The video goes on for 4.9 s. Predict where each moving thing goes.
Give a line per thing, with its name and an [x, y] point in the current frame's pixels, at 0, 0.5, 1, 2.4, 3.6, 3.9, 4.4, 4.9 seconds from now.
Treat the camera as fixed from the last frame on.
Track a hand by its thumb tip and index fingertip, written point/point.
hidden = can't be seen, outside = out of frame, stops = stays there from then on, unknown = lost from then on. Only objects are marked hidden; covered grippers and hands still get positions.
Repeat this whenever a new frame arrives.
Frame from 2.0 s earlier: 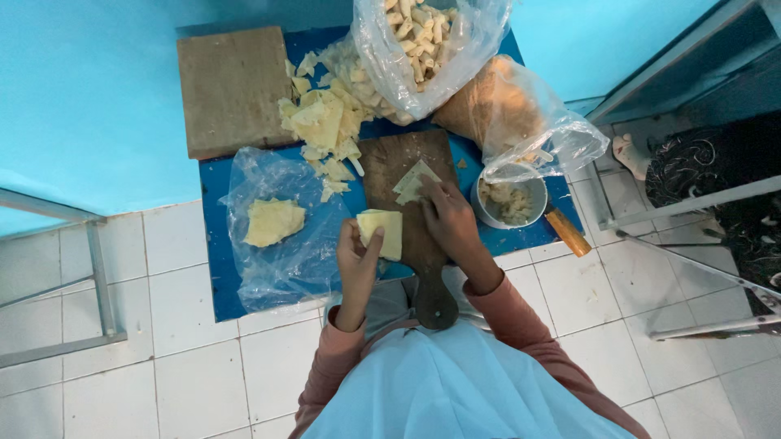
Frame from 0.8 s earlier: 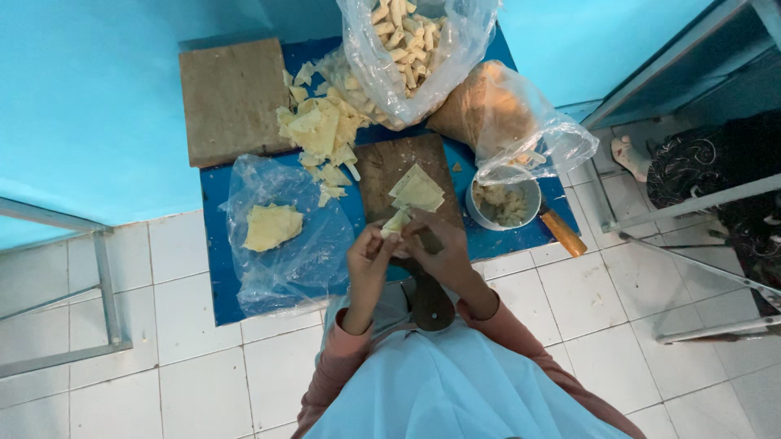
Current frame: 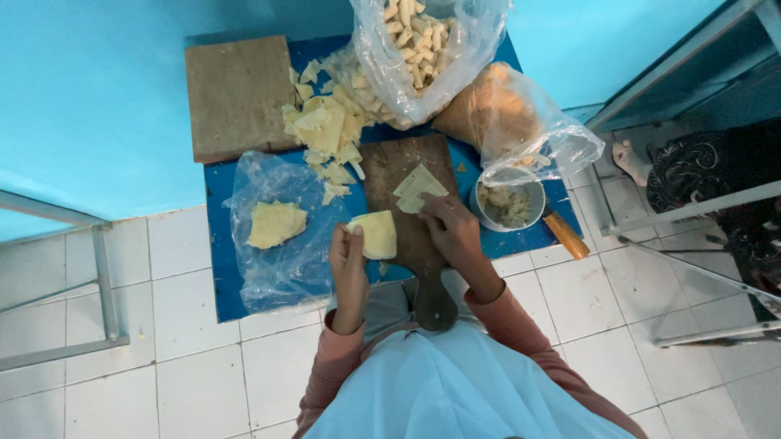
stack of yellow pastry wrappers: [375, 234] [378, 235] [382, 236] [396, 231] [389, 228] [397, 223] [397, 229] [364, 229]
left hand: [356, 228]/[360, 236] [360, 232]/[365, 239] [364, 231]/[370, 237] [402, 240]/[391, 227] [368, 233]/[376, 225] [388, 239]/[391, 227] [397, 238]/[387, 230] [358, 231]/[351, 224]
right hand: [423, 216]/[425, 205] [439, 198]/[431, 183] [425, 189]/[415, 168] [415, 228]/[420, 201] [416, 243]/[427, 218] [412, 236]/[414, 215] [416, 234]/[422, 202] [427, 238]/[420, 223]

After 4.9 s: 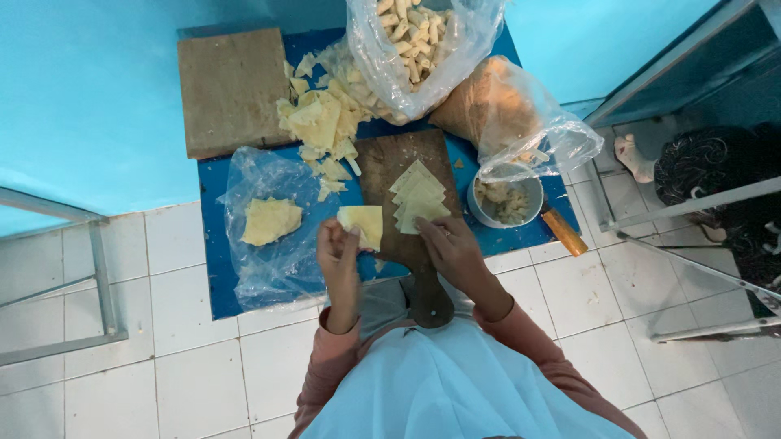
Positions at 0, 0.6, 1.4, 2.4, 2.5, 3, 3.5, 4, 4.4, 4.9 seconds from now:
stack of yellow pastry wrappers: [361, 226] [294, 214] [282, 219] stops
thin square pastry wrapper: [421, 215] [428, 230] stops
left hand: [355, 227]/[348, 220] [293, 213]/[283, 206] [417, 246]/[405, 218] [416, 246]/[401, 217] [416, 246]/[401, 217] [415, 248]/[400, 219] [414, 248]/[399, 220] [409, 251]/[409, 229] [415, 249]/[413, 230] [417, 248]/[415, 229]
right hand: [424, 234]/[417, 220] [453, 240]/[459, 218] [486, 241]/[498, 209] [478, 248]/[490, 216] [482, 249]/[495, 209] [494, 244]/[505, 220] [489, 242]/[503, 212] [442, 249]/[422, 218] [434, 236]/[427, 210] [446, 238]/[431, 208]

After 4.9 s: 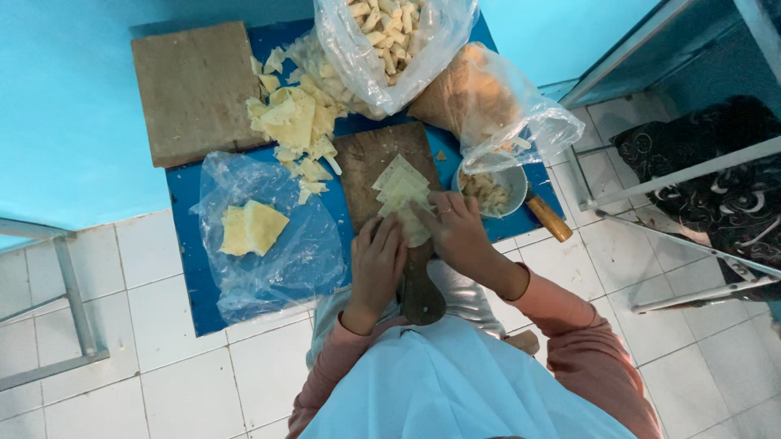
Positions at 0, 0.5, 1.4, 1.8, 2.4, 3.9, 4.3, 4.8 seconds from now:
small white plastic spoon: hidden hidden hidden hidden hidden [544, 149] [510, 125] [515, 134]
left hand: [404, 243]/[400, 224] [407, 243]/[402, 222] [408, 237]/[405, 224] [408, 225]/[403, 207] [403, 204]/[398, 185] [393, 228]/[379, 215] [397, 233]/[384, 227] [395, 230]/[386, 228]
right hand: [433, 230]/[415, 201] [431, 223]/[408, 196] [436, 196]/[415, 169] [435, 192]/[414, 168] [438, 186]/[407, 151] [538, 144]/[539, 129] [505, 127]/[509, 124] [524, 129]/[535, 118]

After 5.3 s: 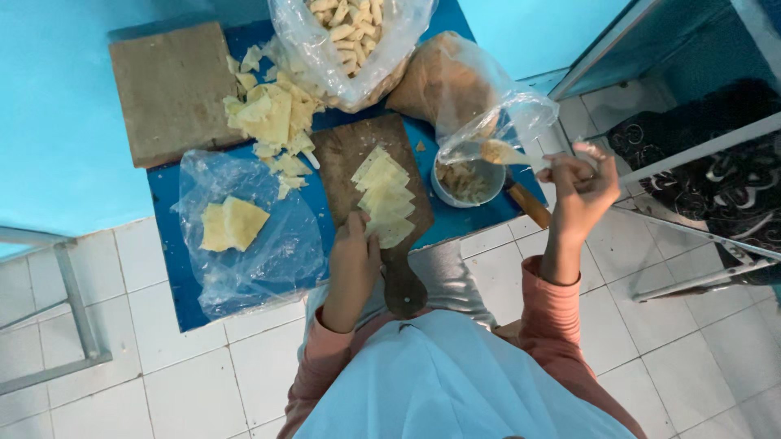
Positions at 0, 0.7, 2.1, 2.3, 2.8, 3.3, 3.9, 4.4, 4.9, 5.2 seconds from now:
thin square pastry wrapper: [390, 227] [388, 230] [390, 233] [391, 232] [388, 228] [384, 230] [382, 228] [381, 225] [375, 216] [377, 211]
small white plastic spoon: [517, 157] [395, 228] [498, 139] stops
left hand: [373, 235]/[366, 218] [368, 231]/[361, 224] [382, 242]/[383, 230] [385, 242]/[385, 232] [385, 241]/[386, 229] [386, 253]/[385, 237] [378, 239]/[381, 227] [382, 239]/[382, 231] [374, 227]/[376, 218] [370, 226]/[373, 215]
right hand: [558, 161]/[573, 148] [436, 240]/[443, 228] [413, 238]/[425, 202] [417, 236]/[428, 200] [396, 243]/[405, 219] [399, 254]/[394, 224] [398, 239]/[397, 210] [396, 237]/[390, 206] [393, 232]/[384, 207] [394, 222]/[385, 202]

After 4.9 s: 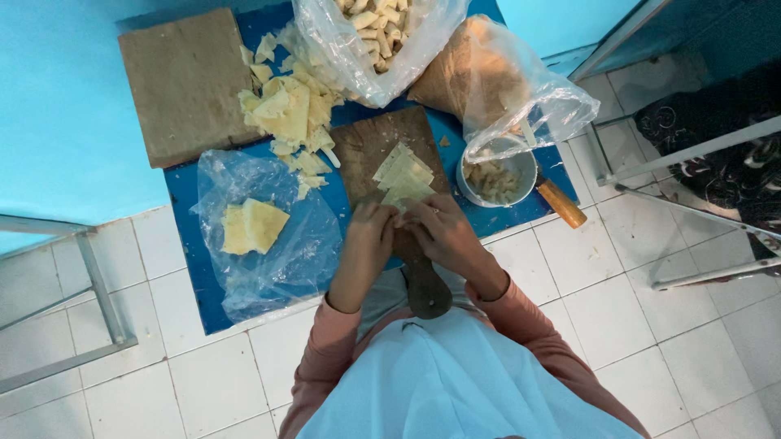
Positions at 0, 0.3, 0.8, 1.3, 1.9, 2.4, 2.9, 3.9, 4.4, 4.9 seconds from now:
thin square pastry wrapper: [399, 218] [401, 214] [424, 196] [415, 45] hidden hidden hidden hidden hidden hidden
thin square pastry wrapper: [405, 200] [405, 200] [405, 200] [405, 200] [405, 200] [405, 200] [408, 213] [407, 220] stops
small white plastic spoon: [525, 129] [525, 129] [525, 129] [521, 122] [517, 114] [515, 120] [537, 136] [413, 213] [473, 187] [523, 125]
left hand: [392, 221]/[395, 212] [389, 220]/[392, 210] [395, 216]/[386, 193] [395, 215]/[381, 191] [390, 210]/[378, 201] [393, 212]/[386, 197] [386, 219]/[382, 202] [385, 220]/[382, 209] stops
right hand: [412, 227]/[403, 202] [414, 216]/[405, 196] [416, 205]/[424, 170] [481, 112]/[509, 31] [519, 116]/[527, 107] [524, 111]/[532, 104] [580, 139]/[593, 131] [457, 218]/[460, 213] [517, 197]/[530, 188] [448, 205]/[456, 190]

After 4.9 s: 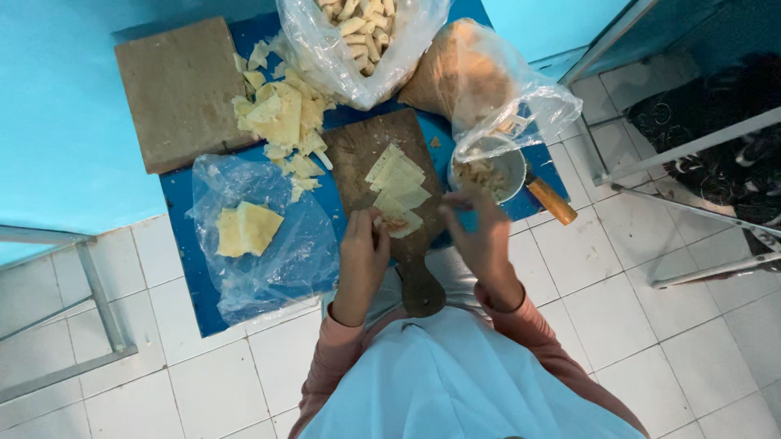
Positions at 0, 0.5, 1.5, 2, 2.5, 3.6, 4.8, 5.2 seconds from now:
thin square pastry wrapper: [398, 219] [403, 222] [397, 218] [397, 225] [397, 218] [391, 207] [393, 204] [432, 144]
left hand: [383, 226]/[380, 214] [386, 224]/[384, 215] [391, 230]/[391, 219] [394, 240]/[393, 225] [388, 226]/[391, 219] [388, 216]/[388, 208] [396, 212]/[381, 188] [391, 211]/[375, 189]
right hand: [442, 206]/[449, 191] [421, 221]/[426, 189] [398, 233]/[399, 212] [407, 231]/[405, 202] [409, 224]/[401, 208] [402, 219]/[397, 199] [409, 207]/[405, 170] [440, 145]/[422, 94]

